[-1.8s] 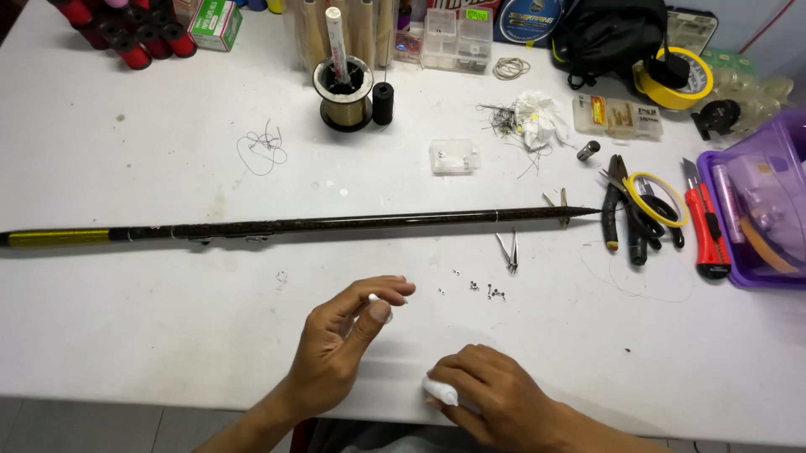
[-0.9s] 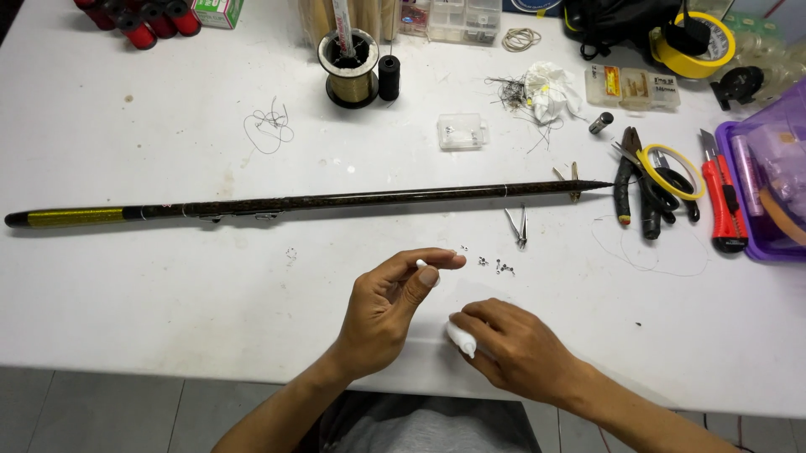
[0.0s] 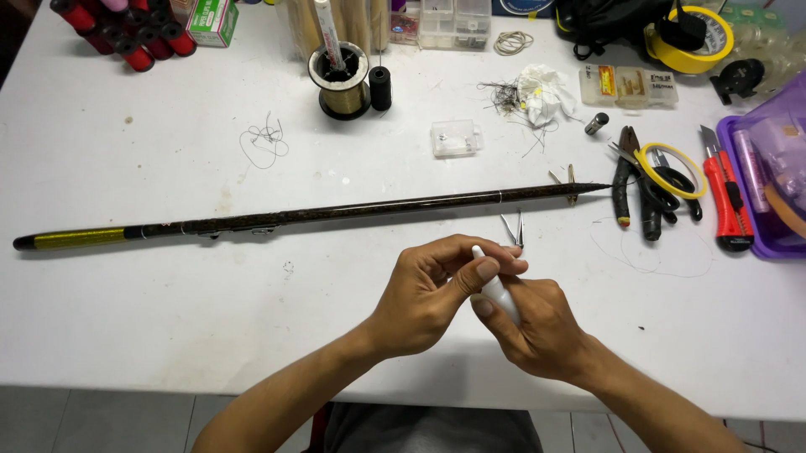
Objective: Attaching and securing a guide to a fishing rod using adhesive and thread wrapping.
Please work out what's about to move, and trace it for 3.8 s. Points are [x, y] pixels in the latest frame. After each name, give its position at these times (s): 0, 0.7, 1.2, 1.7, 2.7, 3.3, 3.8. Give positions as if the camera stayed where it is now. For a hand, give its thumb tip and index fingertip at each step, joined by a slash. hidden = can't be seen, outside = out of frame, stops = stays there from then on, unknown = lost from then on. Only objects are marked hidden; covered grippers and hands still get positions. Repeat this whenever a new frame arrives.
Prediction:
white glue bottle: [499, 296] [496, 302] [530, 142] outside [503, 9] stops
small white glue cap: [480, 255] [493, 256] [556, 101] outside outside stops
left hand: [493, 265]/[514, 261] [498, 265]/[526, 278] [438, 213]/[457, 217] [468, 244]/[466, 254] [475, 264]/[468, 274] [448, 222]/[443, 245] [453, 224]/[444, 250]
right hand: [483, 302]/[498, 315] [488, 301]/[478, 251] [524, 144]/[513, 138] outside [531, 18]/outside [597, 177]/[595, 197] [632, 157]/[628, 164]

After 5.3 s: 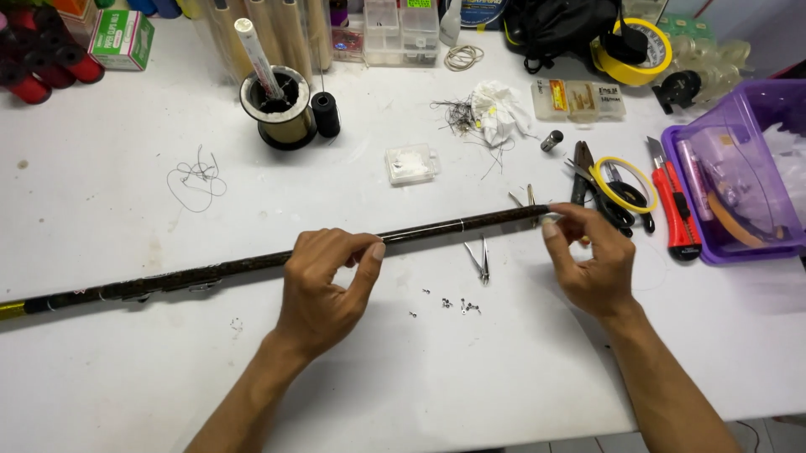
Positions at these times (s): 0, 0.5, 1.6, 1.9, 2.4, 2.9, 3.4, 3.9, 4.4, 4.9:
dark telescopic fishing rod: [258, 263] [256, 269] [254, 264] [264, 266] [273, 286] [337, 293] [391, 306] [420, 310] [431, 288] [410, 279]
silver nail clipper: [480, 259] [480, 259] [487, 255] [509, 265] [504, 267] [503, 270] [493, 249] [495, 237] [498, 225] [501, 213]
left hand: [381, 248]/[382, 249] [350, 260]/[340, 240] [338, 256]/[337, 238] [346, 260]/[349, 242] [362, 256]/[364, 239] [381, 273]/[377, 259] [423, 265]/[417, 254] [465, 263]/[453, 252] [397, 285]/[442, 315] [384, 283]/[412, 308]
right hand: [548, 223]/[552, 208] [516, 244]/[518, 234] [488, 267]/[489, 264] [494, 268]/[506, 273] [488, 281]/[508, 289] [491, 276]/[492, 257] [497, 205]/[463, 213] [490, 168]/[458, 206] [499, 141]/[471, 184] [512, 150]/[492, 180]

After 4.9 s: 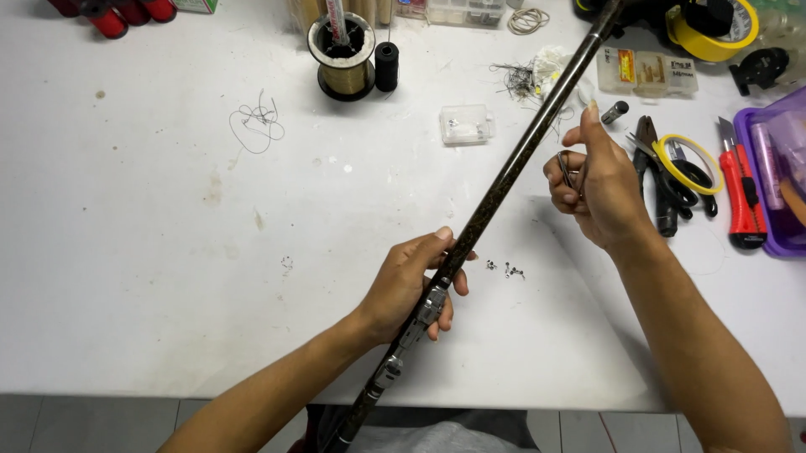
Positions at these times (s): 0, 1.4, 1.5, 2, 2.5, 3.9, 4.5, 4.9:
dark telescopic fishing rod: [476, 226] [458, 207] [458, 206] [458, 205] [458, 204] [459, 204] [459, 203] [468, 213]
silver nail clipper: [569, 174] [492, 243] [495, 238] [495, 234] [494, 236] [496, 232] [505, 225] [527, 249]
left hand: [447, 229]/[470, 259] [434, 212]/[449, 248] [434, 210]/[447, 248] [434, 208]/[445, 247] [433, 207]/[446, 247] [434, 207]/[445, 248] [435, 208]/[446, 247] [433, 217]/[465, 248]
right hand: [593, 104]/[562, 139] [495, 264]/[499, 235] [496, 259]/[503, 230] [496, 250]/[504, 224] [495, 255]/[503, 230] [495, 243]/[505, 224] [506, 237]/[516, 218] [530, 268]/[555, 242]

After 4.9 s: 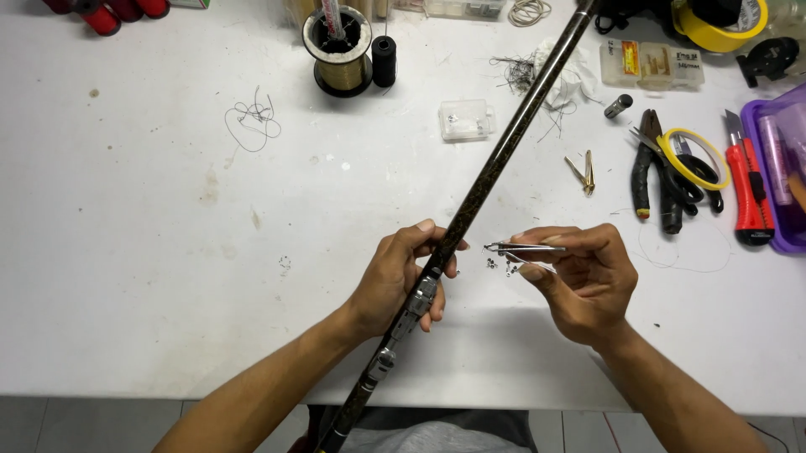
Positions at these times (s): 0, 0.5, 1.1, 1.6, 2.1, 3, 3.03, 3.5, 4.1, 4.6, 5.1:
dark telescopic fishing rod: [465, 214] [476, 226] [475, 227] [467, 220] [460, 224] [459, 216] [460, 216] [457, 212] [447, 213] stops
silver nail clipper: [525, 250] [505, 272] [502, 272] [510, 270] [509, 272] [534, 225] [533, 226] [518, 236] [536, 232] [551, 229] [570, 209]
cluster of tiny metal rod guides: [504, 266] [504, 266] [504, 266] [504, 266] [504, 266] [504, 266] [504, 266] [504, 266] [507, 266] [510, 266] [512, 251]
left hand: [429, 219]/[461, 250] [434, 235]/[476, 254] [437, 240]/[475, 254] [451, 255]/[472, 249] [463, 269]/[470, 250] [460, 252]/[469, 245] [459, 251]/[468, 245] [444, 235]/[463, 243] [429, 222]/[454, 242] stops
right hand: [529, 270]/[554, 244] [508, 289]/[534, 268] [501, 290]/[529, 272] [508, 287]/[539, 268] [505, 288]/[536, 269] [533, 234]/[548, 213] [532, 236]/[546, 215] [509, 251]/[522, 232] [445, 273]/[468, 231] [517, 236]/[523, 212] [507, 238]/[535, 186]

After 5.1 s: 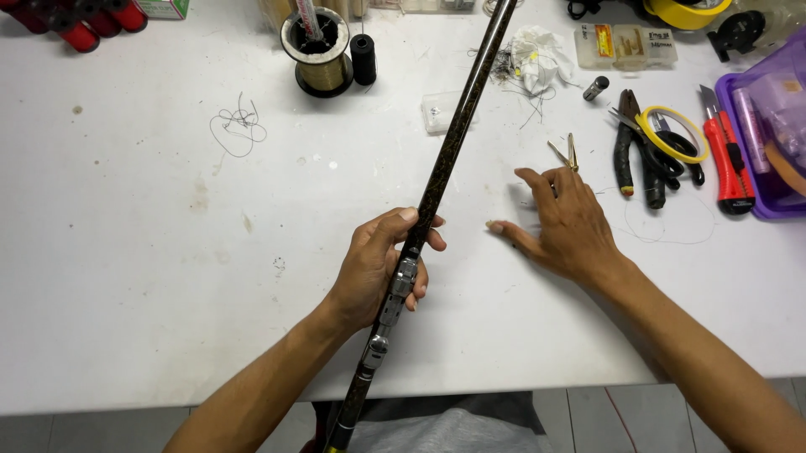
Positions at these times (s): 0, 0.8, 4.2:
cluster of tiny metal rod guides: [502, 233] [506, 207] [506, 207]
right hand: [496, 223]/[519, 170] [517, 240]/[535, 174] outside/[666, 436]

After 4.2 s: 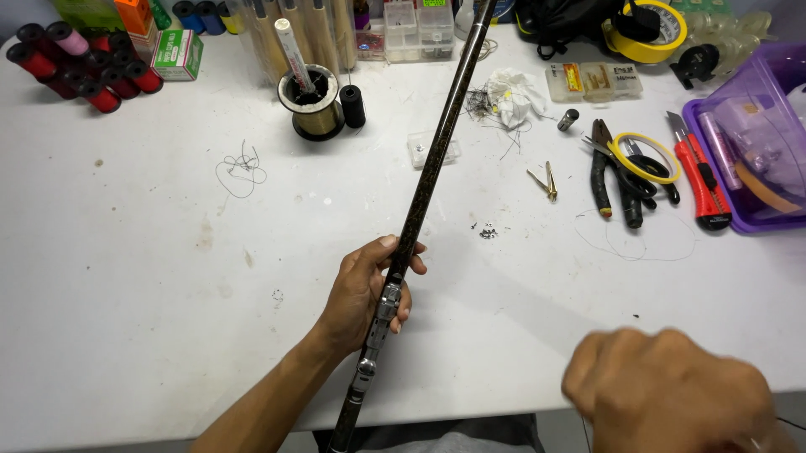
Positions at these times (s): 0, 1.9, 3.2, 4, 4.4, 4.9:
dark telescopic fishing rod: [414, 223] [415, 220] [367, 371] [373, 371] [400, 335] [456, 254]
left hand: [392, 238]/[424, 254] [390, 239]/[422, 255] [320, 423]/[357, 419] [327, 422]/[366, 420] [356, 373]/[396, 385] [411, 256]/[458, 279]
right hand: [597, 452]/[604, 438] [676, 432]/[582, 409] [532, 73]/[524, 90] [534, 77]/[522, 97] [558, 130]/[484, 158] [499, 170]/[461, 212]

